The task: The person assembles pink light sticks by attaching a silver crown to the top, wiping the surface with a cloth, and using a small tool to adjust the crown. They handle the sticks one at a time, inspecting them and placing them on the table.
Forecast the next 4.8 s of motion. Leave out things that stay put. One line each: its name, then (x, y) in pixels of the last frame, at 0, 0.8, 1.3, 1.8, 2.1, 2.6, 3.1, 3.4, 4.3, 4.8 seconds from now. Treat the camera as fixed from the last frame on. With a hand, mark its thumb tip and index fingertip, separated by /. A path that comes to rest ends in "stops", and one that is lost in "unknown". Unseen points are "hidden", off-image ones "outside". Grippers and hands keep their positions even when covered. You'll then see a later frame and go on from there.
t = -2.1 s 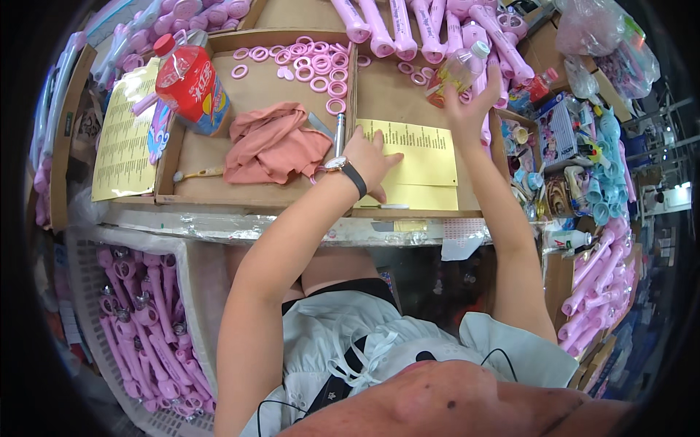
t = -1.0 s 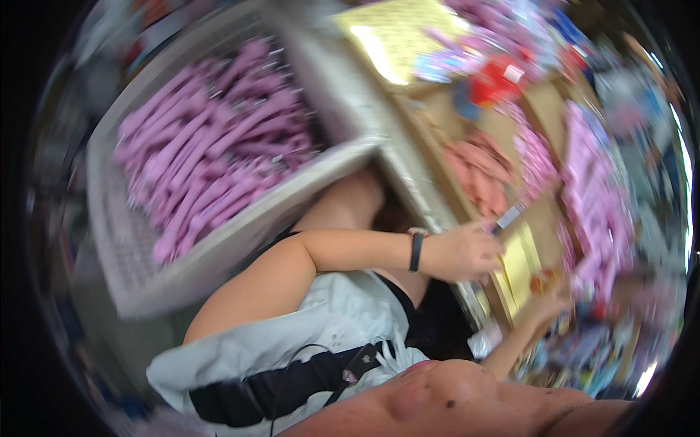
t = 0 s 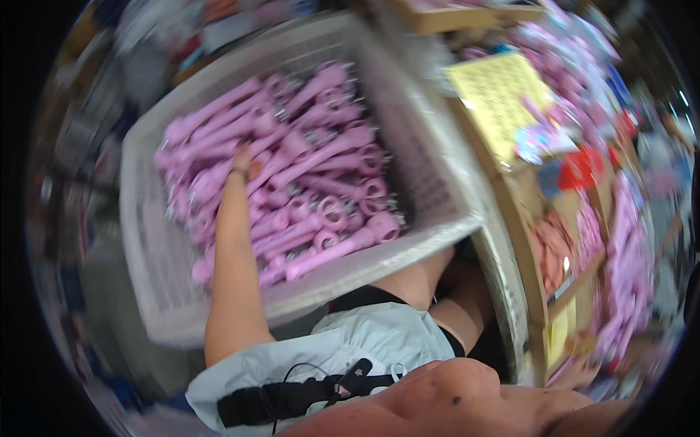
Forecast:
pink light stick with silver crown: hidden hidden (258, 165) (191, 194) (487, 177) (545, 273) (547, 316) (554, 301) (477, 264) (469, 249)
salmon-colored cloth: (551, 249) (551, 249) (551, 249) (551, 249) (551, 252) (593, 287) (575, 284) (581, 271) (455, 351) (469, 330)
left hand: (245, 143)/(248, 142) (255, 140)/(256, 143) (236, 160)/(249, 164) (275, 277)/(225, 248) (422, 309)/(436, 262) (474, 334)/(504, 287) (480, 353)/(512, 323) (479, 339)/(510, 307) (462, 222)/(499, 224) (444, 207)/(490, 210)
right hand: (589, 345)/(601, 349) (553, 321)/(557, 314) (571, 303)/(576, 297) (588, 233)/(591, 227) (575, 233)/(576, 231) (581, 279)/(581, 271) (587, 295)/(583, 289) (587, 287)/(583, 272) (455, 360)/(454, 330) (444, 343)/(458, 318)

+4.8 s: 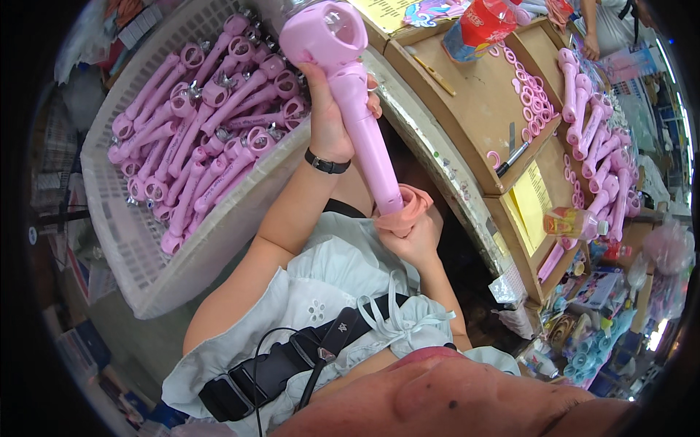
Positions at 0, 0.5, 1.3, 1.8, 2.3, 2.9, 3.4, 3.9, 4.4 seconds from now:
pink light stick with silver crown: (357, 109) (364, 123) (414, 197) (421, 190) (411, 181) (402, 185) (401, 196) (364, 141) (388, 112)
salmon-colored cloth: (405, 210) (449, 184) (499, 142) (497, 152) (484, 163) (459, 197) (472, 182) (541, 149) (500, 109)
left hand: (297, 67)/(363, 64) (389, 102)/(390, 92) (415, 219)/(428, 185) (426, 214)/(423, 164) (427, 199)/(424, 178) (413, 211)/(420, 176) (402, 203)/(424, 209) (333, 93)/(402, 134) (396, 97)/(399, 81)
right hand: (381, 229)/(388, 198) (453, 195)/(433, 197) (491, 167)/(475, 132) (481, 153)/(479, 150) (492, 153)/(475, 135) (422, 181)/(424, 170) (489, 173)/(474, 156) (551, 163)/(544, 153) (365, 215)/(399, 178)

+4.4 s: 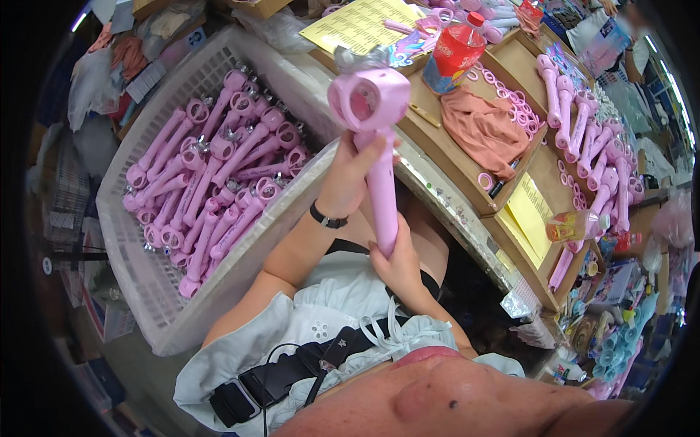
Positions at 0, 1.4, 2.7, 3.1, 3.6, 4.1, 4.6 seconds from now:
pink light stick with silver crown: (376, 153) (390, 170) (346, 155) (343, 172) (370, 189) (380, 193) (405, 195)
small thin hand tool: hidden hidden hidden (507, 215) (520, 218) (420, 195) (429, 221)
left hand: (378, 139)/(381, 123) (401, 190)/(410, 183) (303, 116)/(367, 109) (315, 123)/(368, 127) (359, 139)/(396, 142) (380, 158)/(397, 157) (414, 213)/(403, 155)
right hand: (369, 250)/(396, 213) (368, 271)/(378, 239) (409, 250)/(414, 230) (515, 224)/(511, 238) (521, 224)/(523, 218) (425, 211)/(433, 198) (436, 216)/(416, 221)

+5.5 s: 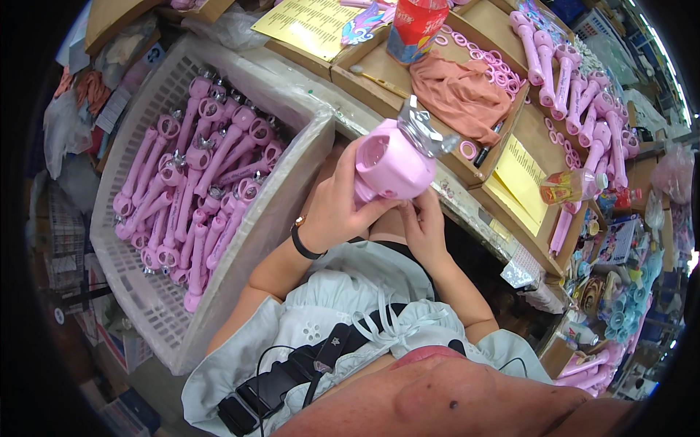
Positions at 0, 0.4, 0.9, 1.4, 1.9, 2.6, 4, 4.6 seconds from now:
pink light stick with silver crown: (381, 180) (382, 184) (362, 165) (366, 142) (359, 152) (367, 155) (372, 148) (371, 148)
small thin hand tool: hidden hidden (402, 186) (393, 234) (393, 244) (415, 220) (391, 239) (391, 239)
left hand: (394, 202)/(365, 138) (392, 210)/(369, 141) (372, 172)/(348, 121) (380, 154)/(376, 128) (309, 117)/(371, 106) (376, 172)/(382, 143) (367, 142)/(388, 120) (383, 171)/(384, 141)
right hand: (402, 200)/(399, 188) (408, 206)/(398, 197) (400, 199)/(408, 190) (358, 240)/(383, 233) (358, 250)/(384, 239) (387, 220)/(402, 212) (353, 246)/(377, 237) (353, 247)/(378, 237)

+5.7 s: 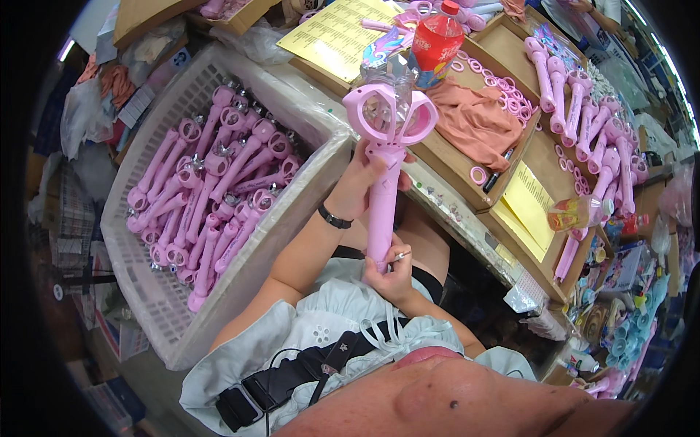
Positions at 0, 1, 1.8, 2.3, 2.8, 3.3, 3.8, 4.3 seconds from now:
small thin hand tool: (400, 256) (399, 256) (399, 257) (399, 258) (400, 259) (411, 179) (428, 187) hidden
left hand: (381, 157)/(400, 141) (392, 184)/(391, 152) (367, 158)/(402, 146) (394, 187)/(396, 166) (390, 181)/(399, 163) (343, 142)/(395, 150) (379, 168)/(381, 138) (384, 208)/(366, 142)
right hand: (363, 261)/(387, 254) (365, 261)/(388, 254) (366, 262)/(389, 255) (367, 261)/(390, 255) (367, 262)/(390, 256) (417, 193)/(420, 189) (422, 186)/(428, 181) (417, 205)/(411, 196)

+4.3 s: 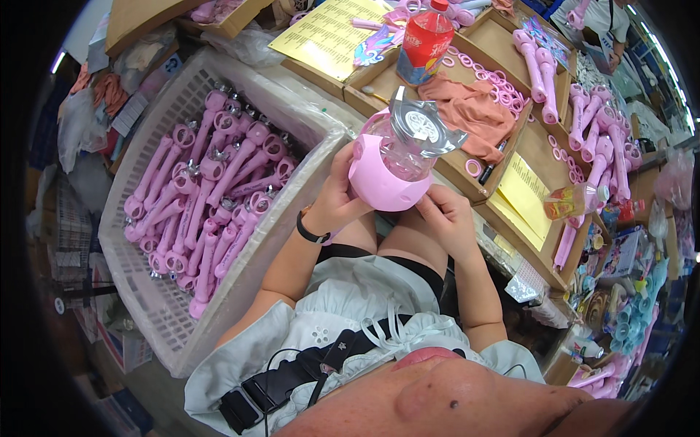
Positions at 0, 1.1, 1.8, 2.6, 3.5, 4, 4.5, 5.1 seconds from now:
pink light stick with silver crown: (385, 175) (372, 154) (373, 160) (370, 164) (381, 172) (323, 176) stops
small thin hand tool: hidden (399, 244) (399, 250) (410, 238) (415, 243) (528, 193) hidden hidden
left hand: (382, 203)/(362, 139) (385, 168)/(383, 144) (375, 157)/(386, 135) (314, 125)/(347, 105) (351, 135)/(321, 107) (264, 156)/(331, 137) (264, 166)/(317, 137) (270, 164)/(321, 139)
right hand: (415, 199)/(409, 191) (367, 246)/(392, 240) (369, 251)/(393, 246) (373, 258)/(396, 243) (381, 255)/(406, 246) (519, 200)/(522, 204) (511, 166)/(521, 157) (517, 166)/(519, 161)

